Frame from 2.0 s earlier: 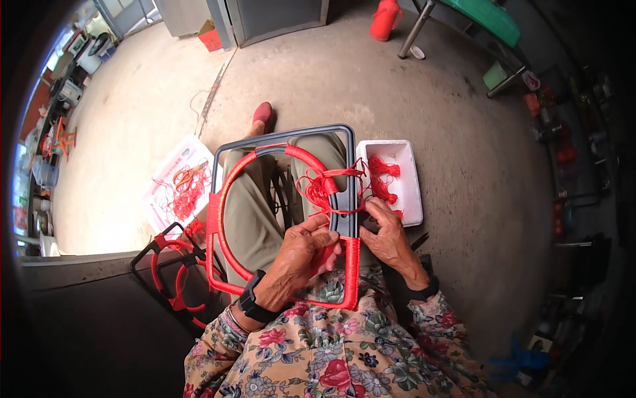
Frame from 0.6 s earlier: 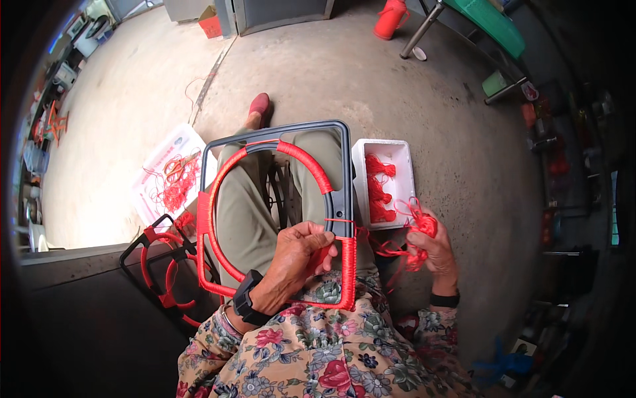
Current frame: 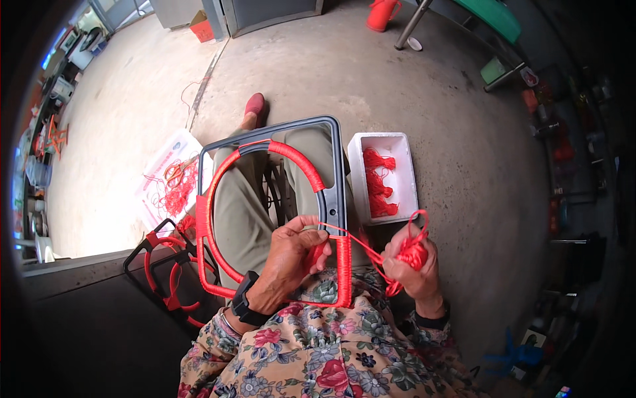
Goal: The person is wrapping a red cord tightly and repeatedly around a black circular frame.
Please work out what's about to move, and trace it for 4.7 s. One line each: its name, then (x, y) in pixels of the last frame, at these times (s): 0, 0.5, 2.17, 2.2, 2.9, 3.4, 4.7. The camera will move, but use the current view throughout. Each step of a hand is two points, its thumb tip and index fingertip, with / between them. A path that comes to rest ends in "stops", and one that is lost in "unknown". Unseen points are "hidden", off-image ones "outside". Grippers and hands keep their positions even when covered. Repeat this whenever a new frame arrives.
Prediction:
bundle of red cord: (407, 257) (408, 263) (347, 165) (326, 173) (298, 205) (373, 171) (292, 219)
right hand: (386, 262)/(395, 255) (393, 266)/(398, 261) (347, 173)/(347, 148) (313, 179)/(316, 147) (321, 201)/(320, 187) (387, 169)/(382, 164) (306, 239)/(310, 173)

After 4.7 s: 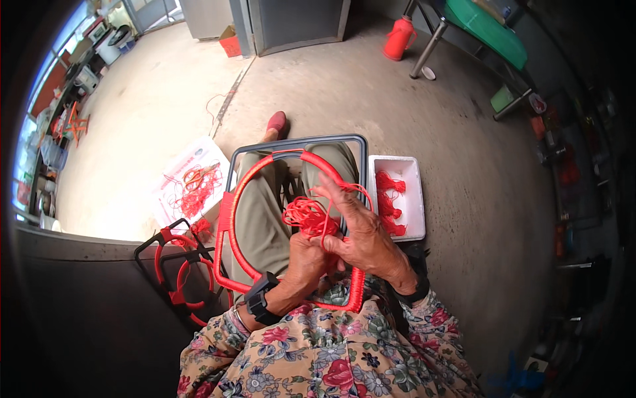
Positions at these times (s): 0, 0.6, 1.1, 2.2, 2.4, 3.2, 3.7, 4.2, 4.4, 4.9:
black frame with ring, partly wrapped in red cord: (292, 221) (291, 222) (284, 219) (291, 222) (293, 217) (287, 197) (273, 187) (274, 186) (277, 182) (279, 176)
bundle of red cord: (310, 216) (382, 217) (423, 249) (387, 289) (404, 258) (380, 248) (407, 241) (379, 229) (386, 230) (355, 225)
left hand: (337, 232)/(340, 237) (338, 233)/(329, 212) (327, 229)/(329, 225) (328, 242)/(328, 242) (325, 236)/(325, 238) (329, 234)/(336, 240) (315, 229)/(322, 244) (321, 225)/(325, 241) (318, 219)/(322, 234) (317, 205)/(317, 226)
right hand: (321, 235)/(329, 176) (397, 212)/(386, 190) (430, 232)/(428, 226) (383, 281)/(378, 288) (402, 244)/(396, 238) (380, 239)/(377, 239) (407, 227)/(403, 221) (378, 217)/(377, 217) (387, 224)/(370, 208) (348, 215)/(347, 214)

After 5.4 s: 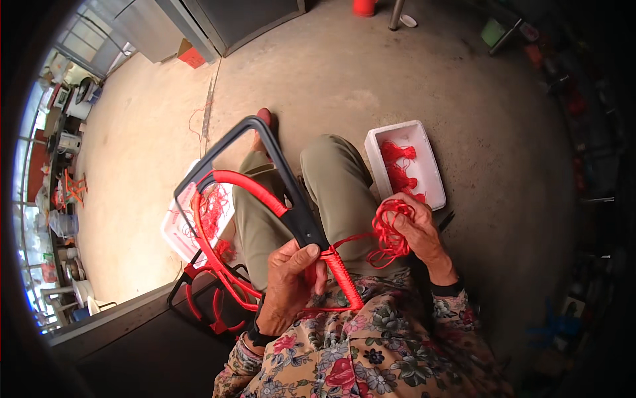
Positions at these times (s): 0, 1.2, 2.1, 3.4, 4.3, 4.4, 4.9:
bundle of red cord: (392, 229) (366, 277) (356, 278) (362, 275) (364, 276) (359, 277) (373, 273)
left hand: (310, 245)/(317, 251) (285, 228)/(296, 230) (305, 242)/(311, 244) (310, 259)/(317, 253) (310, 267)/(318, 249) (301, 262)/(308, 245) (303, 249)/(311, 237)
right hand: (389, 215)/(383, 210) (319, 234)/(318, 223) (344, 242)/(346, 239) (342, 253)/(341, 245) (362, 254)/(366, 254) (351, 254)/(357, 253) (386, 216)/(384, 195)

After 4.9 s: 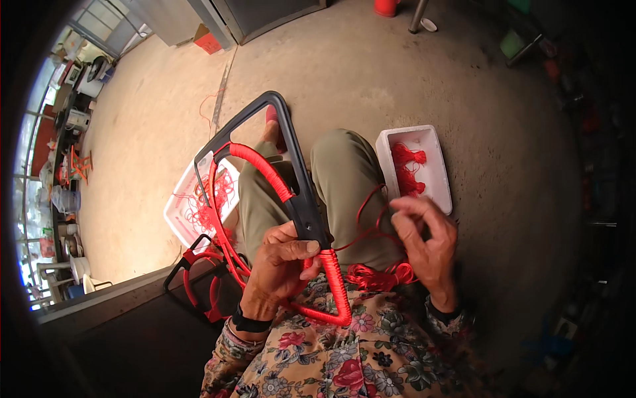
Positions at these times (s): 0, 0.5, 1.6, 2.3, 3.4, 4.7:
black frame with ring, partly wrapped in red cord: (266, 211) (275, 221) (275, 228) (264, 240) (204, 192) (252, 220)
bundle of red cord: (380, 276) (366, 278) (367, 280) (374, 275) (532, 215) (441, 127)
left hand: (312, 244)/(321, 233) (312, 237)/(318, 256) (312, 239)/(326, 251) (298, 239)/(304, 243) (185, 217)/(206, 204) (238, 248)/(256, 228)
right hand: (399, 219)/(400, 198) (358, 257)/(357, 252) (367, 247)/(363, 239) (385, 288)/(387, 264) (538, 223)/(526, 204) (459, 128)/(423, 113)

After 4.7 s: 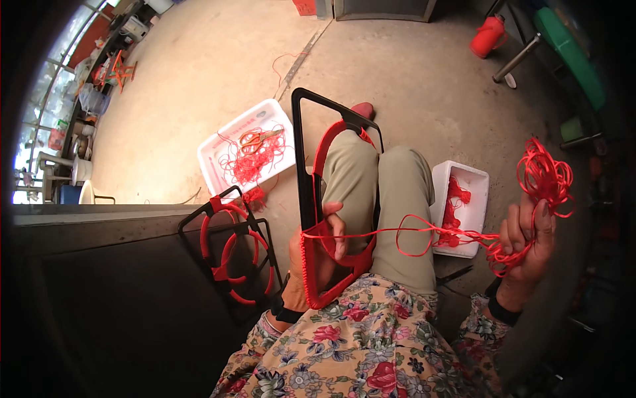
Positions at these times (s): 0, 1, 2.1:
black frame with ring, partly wrapped in red cord: (336, 197) (378, 196) (363, 199)
bundle of red cord: (537, 194) (575, 235) (603, 199)
left hand: (308, 219)/(336, 206) (385, 230)/(360, 182) (350, 202)/(350, 203)
right hand: (548, 201)/(529, 177) (598, 224)/(590, 224) (616, 193)/(609, 179)

